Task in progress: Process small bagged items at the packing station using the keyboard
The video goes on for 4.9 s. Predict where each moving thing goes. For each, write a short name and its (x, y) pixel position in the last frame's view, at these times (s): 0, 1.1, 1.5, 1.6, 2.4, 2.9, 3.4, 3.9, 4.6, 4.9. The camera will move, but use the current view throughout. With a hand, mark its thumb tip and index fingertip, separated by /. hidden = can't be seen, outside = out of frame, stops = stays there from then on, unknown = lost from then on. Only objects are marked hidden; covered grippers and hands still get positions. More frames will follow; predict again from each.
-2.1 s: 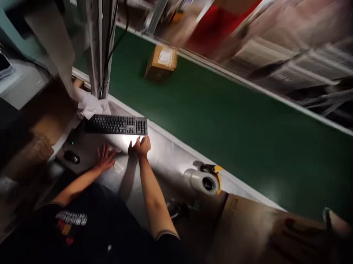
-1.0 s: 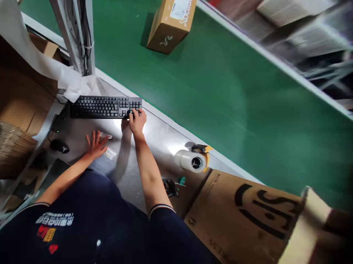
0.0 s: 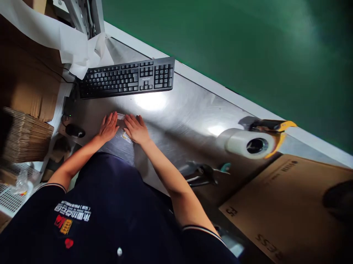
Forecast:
left hand: (118, 126)/(118, 115) (124, 128)/(124, 116) (125, 130)/(124, 116) (125, 129)/(124, 116) (130, 132)/(130, 117) stops
right hand: (124, 129)/(123, 119) (126, 128)/(124, 119) (127, 130)/(126, 120) (127, 130)/(127, 120) (132, 129)/(129, 121) (156, 105)/(158, 100) (151, 80)/(155, 73) (162, 80)/(174, 71) (161, 88)/(165, 81) (161, 86)/(164, 80)

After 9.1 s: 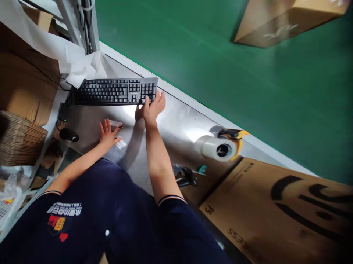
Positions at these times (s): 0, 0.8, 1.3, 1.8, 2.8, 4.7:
small clear bag with gold item: hidden (115, 124) (115, 124) (115, 124) hidden (121, 142)
small clear bag with dark item and white label: (121, 144) (121, 144) (121, 144) (121, 144) hidden (136, 160)
right hand: (147, 98)/(153, 92) (143, 104)/(147, 97) (142, 99)/(146, 93) (136, 94)/(140, 90) (120, 144)/(123, 140) (142, 172)/(146, 166)

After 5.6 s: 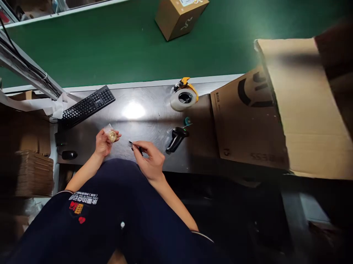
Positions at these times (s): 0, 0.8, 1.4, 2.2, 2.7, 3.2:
small clear bag with gold item: (111, 135) (104, 142) (123, 148) (129, 152) (132, 143) (126, 145)
small clear bag with dark item and white label: (133, 145) (131, 148) (134, 148) (140, 148) hidden hidden
left hand: (107, 134)/(114, 132) (96, 137)/(111, 140) (127, 155)/(123, 144) (133, 159)/(132, 153) (141, 149)/(133, 144) (132, 154)/(127, 143)
right hand: (135, 146)/(132, 144) (130, 150)/(128, 148) (134, 149)/(129, 151) (132, 149)/(134, 151) unknown

